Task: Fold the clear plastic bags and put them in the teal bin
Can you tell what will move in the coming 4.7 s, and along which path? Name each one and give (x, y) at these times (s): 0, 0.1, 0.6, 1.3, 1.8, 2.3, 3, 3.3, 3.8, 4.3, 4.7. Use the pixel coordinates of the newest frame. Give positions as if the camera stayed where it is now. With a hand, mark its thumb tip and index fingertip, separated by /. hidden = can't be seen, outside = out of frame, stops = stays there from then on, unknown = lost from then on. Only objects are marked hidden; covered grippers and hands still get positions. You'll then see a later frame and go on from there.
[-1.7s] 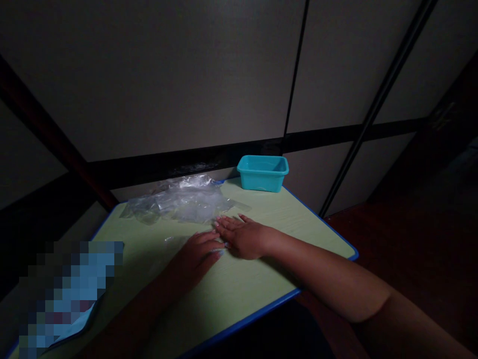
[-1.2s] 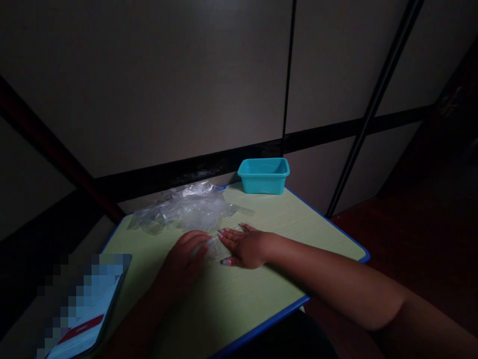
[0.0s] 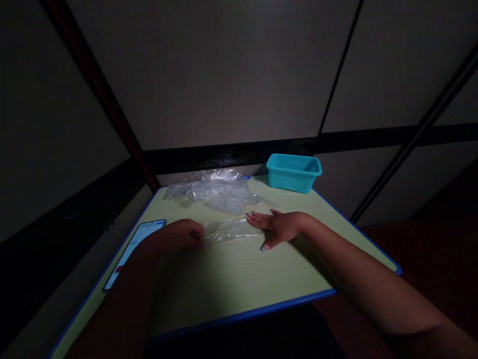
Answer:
clear plastic bag: (230, 230) (231, 231) (230, 230) (226, 231) (224, 232) (217, 235) (217, 231) stops
left hand: (200, 245)/(197, 248) (200, 245)/(197, 247) (198, 242)/(197, 244) (204, 245)/(201, 241) (203, 243)/(197, 239) (269, 271)/(263, 226) (264, 247)/(253, 216) (267, 245)/(254, 216) (261, 238)/(251, 216) (256, 237)/(247, 217) (250, 236)/(240, 218)
right hand: (265, 252)/(246, 219) (266, 253)/(246, 219) (271, 259)/(247, 219) (243, 232)/(238, 210) (242, 236)/(238, 212) (245, 251)/(238, 215) (241, 246)/(232, 218) (242, 246)/(233, 217) (242, 248)/(231, 219) (241, 248)/(234, 216) (239, 250)/(236, 214)

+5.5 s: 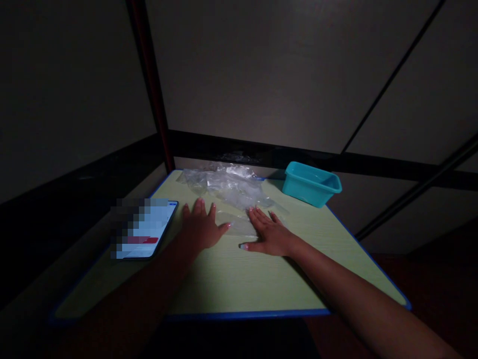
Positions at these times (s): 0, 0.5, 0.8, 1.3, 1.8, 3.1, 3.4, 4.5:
clear plastic bag: (234, 225) (244, 228) (242, 229) (243, 230) (251, 224) stops
left hand: (232, 223)/(216, 203) (246, 233)/(247, 214) (239, 224)/(241, 208) (239, 228)/(242, 216) (241, 225)/(244, 211) (243, 233)/(254, 222) (243, 234)/(255, 222) (247, 234)/(251, 219)
right hand: (244, 248)/(249, 209) (244, 247)/(249, 209) (242, 255)/(243, 215) (240, 251)/(244, 213) (269, 243)/(270, 215) (285, 210)/(282, 218) (282, 214)/(285, 218) (288, 221)/(287, 221)

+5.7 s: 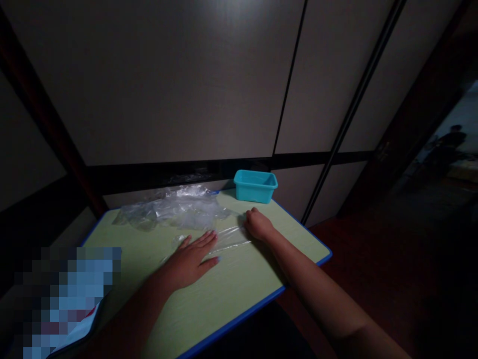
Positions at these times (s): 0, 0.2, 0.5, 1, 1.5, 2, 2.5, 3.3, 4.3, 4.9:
clear plastic bag: (222, 240) (223, 240) (221, 240) (215, 240) (217, 244) (220, 242) (210, 244) (206, 240) (205, 246) (188, 250)
left hand: (218, 259)/(220, 237) (218, 260)/(222, 241) (219, 266)/(225, 247) (210, 244)/(212, 238) (211, 252)/(218, 239) (217, 260)/(223, 245) (217, 271)/(219, 255) (205, 244)/(195, 224) (260, 241)/(245, 222) (229, 244)/(218, 232)
right hand: (246, 222)/(247, 221) (246, 222)/(247, 220) (239, 221)/(242, 218) (218, 250)/(221, 228) (213, 268)/(217, 242) (243, 252)/(249, 233) (213, 251)/(213, 233) (217, 231)/(215, 218) (221, 234)/(218, 215) (222, 231)/(221, 215)

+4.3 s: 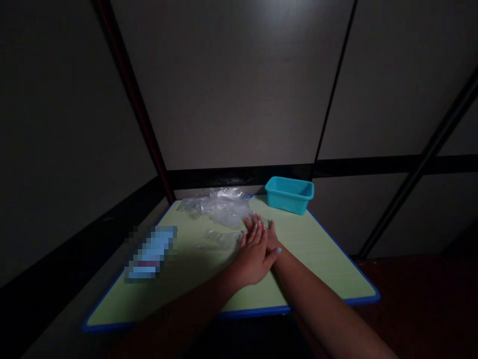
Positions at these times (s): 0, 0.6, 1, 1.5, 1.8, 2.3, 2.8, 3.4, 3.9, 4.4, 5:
clear plastic bag: (229, 240) (217, 239) (228, 239) (235, 238) (238, 239) (240, 241) (240, 241) (241, 241) (242, 240) (240, 241) (239, 238)
left hand: (276, 249)/(266, 227) (249, 244)/(243, 231) (220, 243)/(215, 231) (232, 243)/(229, 226) (236, 239)/(239, 221) (238, 254)/(241, 230) (238, 252)/(239, 232) (239, 255)/(240, 235) unknown

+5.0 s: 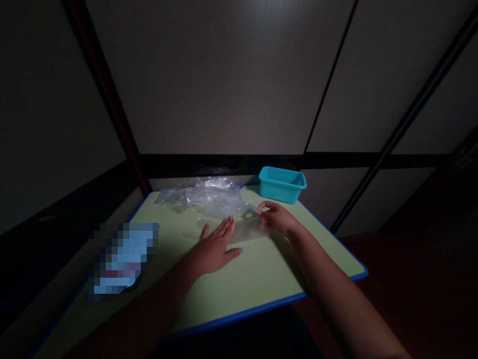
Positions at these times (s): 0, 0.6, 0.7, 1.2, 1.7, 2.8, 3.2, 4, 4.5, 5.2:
clear plastic bag: (238, 231) (227, 226) (225, 226) (230, 218) (227, 219) (227, 230) (222, 230) stops
left hand: (241, 250)/(236, 219) (246, 237)/(238, 212) (242, 232)/(236, 213) (231, 216)/(241, 211) (230, 215)/(243, 209) (222, 208)/(226, 205) (216, 206)/(213, 208) (218, 216)/(213, 216) (210, 218)/(209, 213) (213, 222)/(212, 217)
right hand: (256, 213)/(259, 211) (251, 214)/(250, 210) (252, 213)/(250, 209) (245, 218)/(243, 214) (241, 223)/(239, 213) (238, 232)/(238, 229) (236, 234)/(234, 222) (232, 235)/(230, 224) (233, 232)/(232, 224) (237, 233)/(234, 226)

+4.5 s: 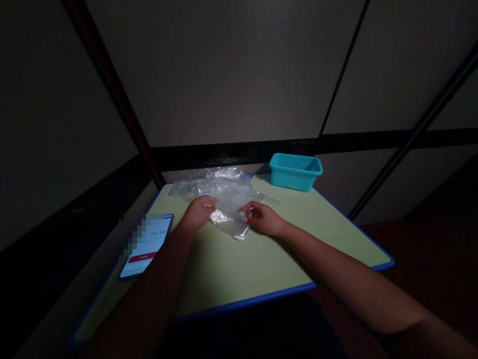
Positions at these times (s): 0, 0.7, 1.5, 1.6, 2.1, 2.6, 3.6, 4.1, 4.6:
clear plastic bag: (231, 220) (233, 221) (233, 222) (235, 224) (240, 224) (239, 225) (244, 220) (232, 224) (235, 225)
left hand: (221, 208)/(219, 203) (224, 212)/(223, 207) (227, 211)/(226, 203) (232, 214)/(233, 205) (244, 227)/(241, 209) (248, 233)/(242, 212) (244, 226)/(241, 209) (230, 216)/(228, 200) (233, 219)/(231, 206)
right hand: (245, 221)/(243, 213) (249, 222)/(245, 215) (248, 225)/(245, 226) (248, 224)/(246, 225) (247, 217)/(243, 212) (248, 224)/(236, 213) (252, 202)/(254, 205) (239, 249)/(230, 224) (251, 269)/(237, 239)

